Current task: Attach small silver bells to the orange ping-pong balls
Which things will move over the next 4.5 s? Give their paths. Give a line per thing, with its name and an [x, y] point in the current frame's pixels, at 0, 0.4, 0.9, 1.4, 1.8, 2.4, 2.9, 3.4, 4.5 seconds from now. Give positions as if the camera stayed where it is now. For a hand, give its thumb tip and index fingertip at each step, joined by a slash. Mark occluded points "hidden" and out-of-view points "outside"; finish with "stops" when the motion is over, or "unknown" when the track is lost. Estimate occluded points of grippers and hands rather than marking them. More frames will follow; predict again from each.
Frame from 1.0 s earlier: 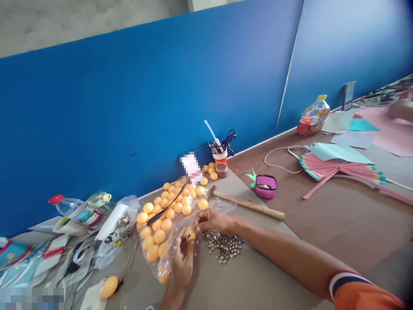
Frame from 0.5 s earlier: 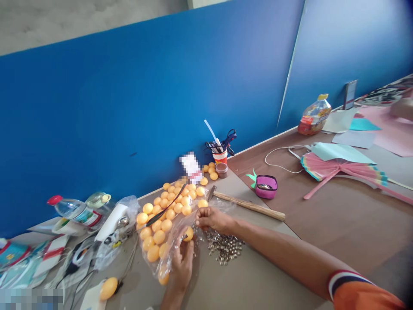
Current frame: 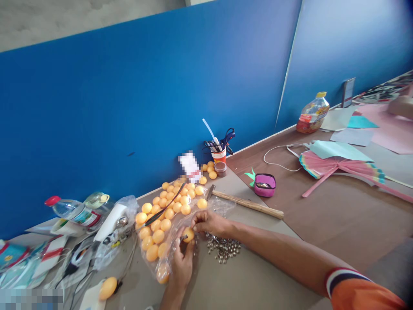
right hand: [191, 233]/[193, 229] [190, 239]/[192, 237] [189, 236]/[192, 235] [190, 238]/[193, 237] [191, 237]/[193, 236] [192, 236]/[193, 235] [194, 237]/[193, 236] [195, 238]/[194, 237] [208, 252]/[206, 252]

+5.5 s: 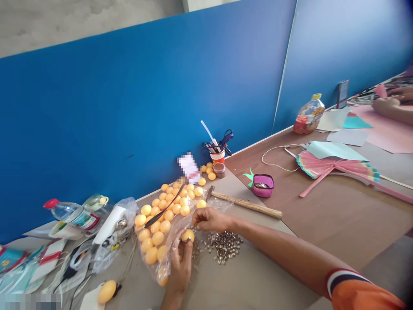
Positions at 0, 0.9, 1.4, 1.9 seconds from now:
right hand: [198, 231]/[195, 228] [194, 236]/[192, 235] stops

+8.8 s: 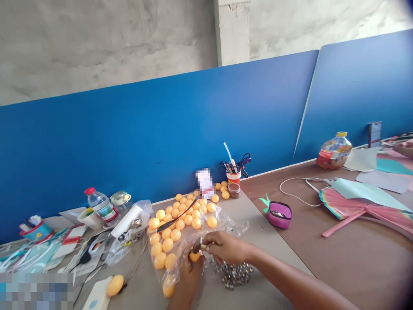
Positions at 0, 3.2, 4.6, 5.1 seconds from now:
right hand: [206, 248]/[204, 258] [208, 253]/[206, 260] [211, 246]/[209, 250] [208, 250]/[205, 254]

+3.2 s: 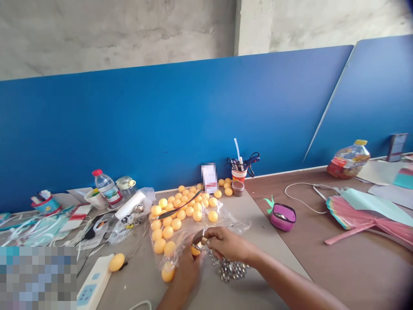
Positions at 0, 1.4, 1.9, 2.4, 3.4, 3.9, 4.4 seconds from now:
orange ping-pong ball with silver bells: [196, 249] [194, 240] [194, 240] [194, 240] [197, 241] [192, 238] [193, 239]
wooden-handled hammer: [227, 250] [229, 243] [229, 244] [249, 219] [256, 226] [260, 231] [260, 231]
left hand: [200, 249]/[199, 235] [200, 241]/[196, 229] unknown
right hand: [208, 245]/[206, 251] [211, 239]/[210, 242] [208, 242]/[205, 246] [225, 207]/[225, 210] [224, 212]/[218, 209] [212, 249]/[204, 252] unknown

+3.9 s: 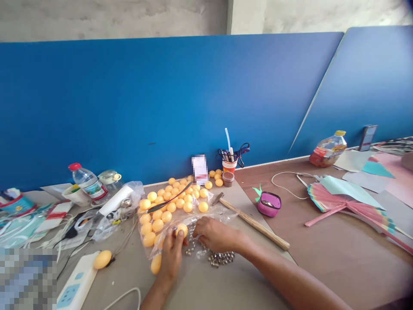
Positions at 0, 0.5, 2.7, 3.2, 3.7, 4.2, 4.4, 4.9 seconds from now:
orange ping-pong ball with silver bells: [182, 230] [182, 231] hidden hidden [189, 236] stops

